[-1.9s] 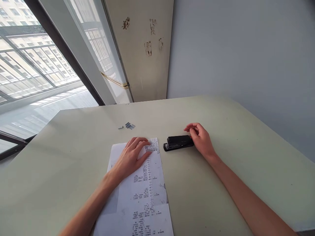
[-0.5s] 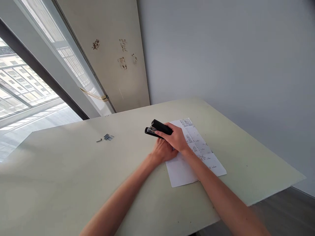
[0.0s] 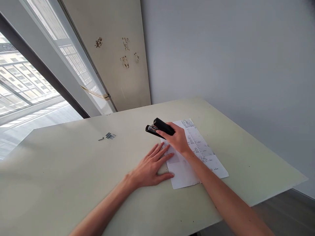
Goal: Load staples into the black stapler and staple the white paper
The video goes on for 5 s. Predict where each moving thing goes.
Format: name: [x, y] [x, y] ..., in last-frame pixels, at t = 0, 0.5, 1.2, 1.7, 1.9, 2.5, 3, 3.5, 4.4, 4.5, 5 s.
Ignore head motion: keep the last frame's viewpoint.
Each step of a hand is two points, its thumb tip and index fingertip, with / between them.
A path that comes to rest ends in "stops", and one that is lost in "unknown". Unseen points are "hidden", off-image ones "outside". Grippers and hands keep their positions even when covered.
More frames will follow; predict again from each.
black stapler: [160, 128] [155, 137] [145, 157] [145, 157] [145, 157] [143, 157] [141, 165] [140, 169] [139, 157] [140, 157] [140, 154]
left hand: [173, 176]/[176, 153] [160, 172]/[165, 166] [125, 155]/[127, 157] [114, 150]/[117, 151] [106, 146]/[109, 147] [96, 144]/[101, 145] [108, 147]/[120, 151] [111, 149]/[121, 150] [114, 152]/[121, 148] [116, 154]/[121, 146] [122, 157]/[129, 152]
right hand: [158, 131]/[162, 131] [150, 141]/[155, 139] [140, 159]/[142, 154] [155, 143]/[149, 141] [155, 143]/[149, 143] [146, 152]/[144, 147] [136, 160]/[138, 162] [137, 159]/[134, 167] [138, 153]/[141, 151] [139, 153]/[142, 149] [140, 154]/[142, 147]

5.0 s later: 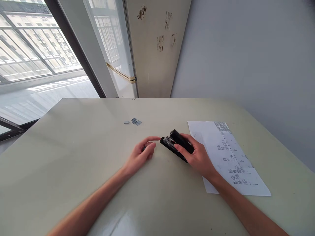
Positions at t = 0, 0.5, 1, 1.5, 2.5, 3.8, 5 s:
black stapler: [177, 146] [176, 145] [177, 144] [177, 144] [180, 145] [170, 146] [171, 150]
silver staple strip: [150, 142] [156, 156] [163, 162] [232, 130] [246, 142] stops
left hand: [157, 144]/[161, 140] [155, 143]/[167, 147] [159, 144]/[176, 151] [157, 143]/[168, 147] [157, 143]/[164, 146] [158, 149]/[158, 148] [159, 153]/[158, 151]
right hand: [176, 145]/[175, 138] [176, 148]/[173, 137] [166, 162]/[163, 160] [232, 133]/[232, 133] [181, 149]/[179, 144] [174, 149]/[171, 142] [174, 152]/[170, 146]

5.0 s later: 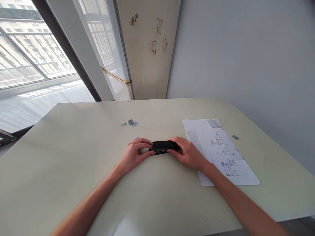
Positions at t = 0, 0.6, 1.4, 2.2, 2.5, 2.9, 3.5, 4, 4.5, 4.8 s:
black stapler: [166, 147] [165, 148] [164, 148] [164, 149] [163, 148] [163, 148] [172, 134] [166, 118] [143, 116] [142, 117]
white printed paper: [217, 149] [217, 149] [217, 149] [217, 149] [217, 149] [217, 149] [217, 148] [177, 160] [127, 175] [124, 175]
left hand: [155, 152]/[155, 150] [148, 153]/[148, 152] [135, 152]/[133, 146] [126, 127]/[122, 122] [134, 135]/[135, 136] [145, 137]/[147, 141] [205, 189]/[204, 177] [152, 198]/[164, 179] [85, 216]/[100, 205] [83, 194]/[91, 182]
right hand: [169, 150]/[166, 144] [169, 150]/[166, 144] [167, 151]/[164, 145] [167, 151]/[164, 145] [167, 151]/[164, 145] [167, 151]/[164, 145] [177, 137]/[175, 132] [168, 120]/[168, 117] [143, 117]/[145, 114] [147, 121]/[148, 114]

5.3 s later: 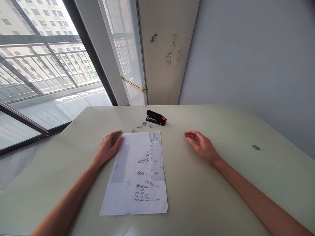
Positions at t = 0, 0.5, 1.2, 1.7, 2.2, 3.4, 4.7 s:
white printed paper: [138, 169] [137, 169] [138, 169] [138, 169] [138, 169] [139, 169] [199, 169]
left hand: [122, 138]/[122, 133] [131, 136]/[132, 133] [126, 128]/[126, 128] [127, 130]/[127, 129] [127, 130]/[127, 130] [127, 173]/[130, 153] [156, 117]/[157, 110]
right hand: [189, 138]/[186, 135] [189, 138]/[186, 136] [188, 139]/[185, 137] [189, 139]/[185, 137] [188, 139]/[185, 137] [190, 138]/[186, 137] [204, 132]/[201, 133]

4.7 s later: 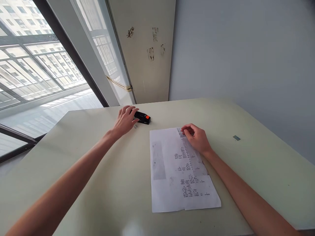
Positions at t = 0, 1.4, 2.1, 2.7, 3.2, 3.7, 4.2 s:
black stapler: [141, 117] [161, 154] stops
silver staple strip: [120, 131] [120, 131] [120, 131] [120, 131] [120, 131] [119, 131] [124, 142]
left hand: [138, 119]/[139, 111] [161, 157]/[158, 151] [149, 160]/[147, 159] [146, 161]/[144, 161] [132, 165]/[134, 160] [120, 132]/[119, 132] [123, 141]/[122, 144]
right hand: [185, 130]/[182, 131] [168, 143]/[166, 146] [168, 144]/[164, 151] [162, 159]/[163, 155] stops

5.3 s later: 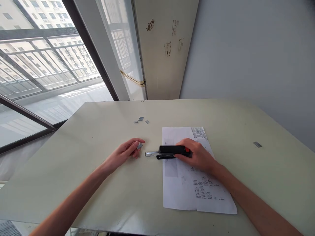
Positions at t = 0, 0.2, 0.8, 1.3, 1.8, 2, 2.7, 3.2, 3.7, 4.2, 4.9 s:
silver staple strip: [140, 146] [140, 148] [144, 148] [150, 153] [151, 153] [150, 153] [150, 153] [152, 151] [147, 148] [148, 151] [150, 152]
left hand: [138, 143]/[144, 145] [139, 143]/[146, 146] [143, 151]/[147, 147] [150, 156]/[155, 151] [151, 156]/[156, 152] [152, 154]/[155, 153] [151, 153]/[152, 154] [150, 152]/[150, 153] [147, 149]/[149, 148] [150, 153]/[151, 151] [152, 154]/[153, 153]

